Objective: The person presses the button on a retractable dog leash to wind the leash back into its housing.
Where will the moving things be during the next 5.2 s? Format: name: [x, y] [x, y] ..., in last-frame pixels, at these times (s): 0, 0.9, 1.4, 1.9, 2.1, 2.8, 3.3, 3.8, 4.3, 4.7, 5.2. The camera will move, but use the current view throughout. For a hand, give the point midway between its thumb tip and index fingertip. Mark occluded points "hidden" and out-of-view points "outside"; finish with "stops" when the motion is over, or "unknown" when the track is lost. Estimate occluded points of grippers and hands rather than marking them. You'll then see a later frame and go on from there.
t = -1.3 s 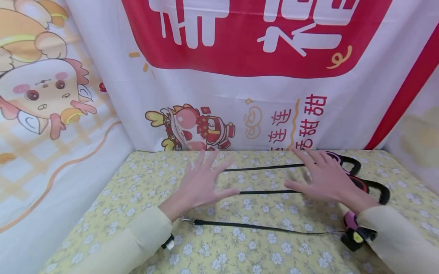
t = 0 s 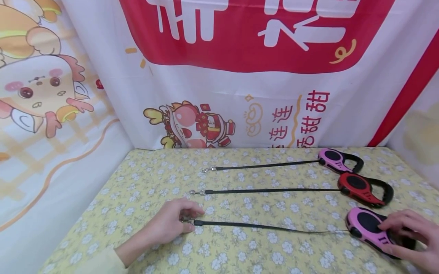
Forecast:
pink retractable dog leash: [372, 229] [375, 222] [377, 197] [363, 157] [360, 152] [353, 146] [356, 143] [351, 143] [350, 143] [350, 144] [345, 146]
left hand: [197, 222] [191, 214] [189, 183] [199, 154] [200, 148] [197, 142] [198, 141] [199, 141] [199, 140] [201, 142] [202, 143]
right hand: [374, 233] [389, 235] [394, 210] [370, 172] [363, 166] [354, 157] [358, 156] [353, 155] [353, 154] [351, 155] [347, 158]

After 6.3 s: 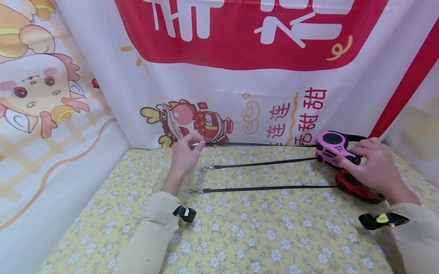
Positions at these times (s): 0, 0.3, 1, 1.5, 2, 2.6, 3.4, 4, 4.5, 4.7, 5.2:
pink retractable dog leash: [337, 145] [336, 145] [336, 145] [335, 145] [331, 145] [329, 146] [326, 147] stops
left hand: [201, 142] [201, 142] [202, 143] [203, 143] [205, 143] [208, 144] [211, 144] [212, 145] [213, 145] stops
right hand: [340, 157] [339, 158] [339, 158] [337, 157] [334, 158] [331, 159] [330, 161] stops

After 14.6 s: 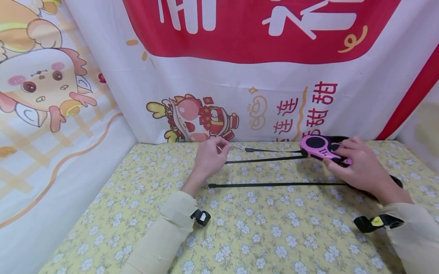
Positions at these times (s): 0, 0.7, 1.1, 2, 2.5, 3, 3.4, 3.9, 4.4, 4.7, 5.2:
pink retractable dog leash: [320, 148] [320, 149] [318, 149] [317, 148] [315, 149] [313, 149] [310, 150] [308, 150] [307, 151] [305, 151] [302, 152]
left hand: [227, 147] [228, 147] [228, 147] [231, 149] [232, 150] [234, 150] [236, 151] [238, 153] [239, 155] stops
right hand: [324, 159] [324, 159] [322, 159] [321, 158] [319, 158] [316, 159] [314, 161] [313, 164] [312, 165] [309, 165] [307, 165]

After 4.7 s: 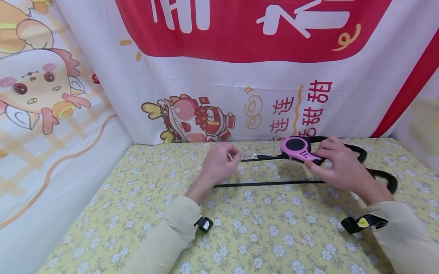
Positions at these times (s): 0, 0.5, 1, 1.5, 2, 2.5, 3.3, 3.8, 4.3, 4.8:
pink retractable dog leash: [300, 150] [298, 151] [294, 152] [292, 152] [292, 152] [295, 150] [337, 164] [364, 201] [372, 214] [373, 215]
left hand: [237, 156] [238, 156] [241, 158] [244, 160] [245, 162] [247, 161] [277, 176] [295, 194] [301, 204] [267, 188]
right hand: [305, 164] [303, 164] [300, 166] [298, 166] [297, 164] [300, 164] [342, 183] [372, 219] [384, 233] [375, 189]

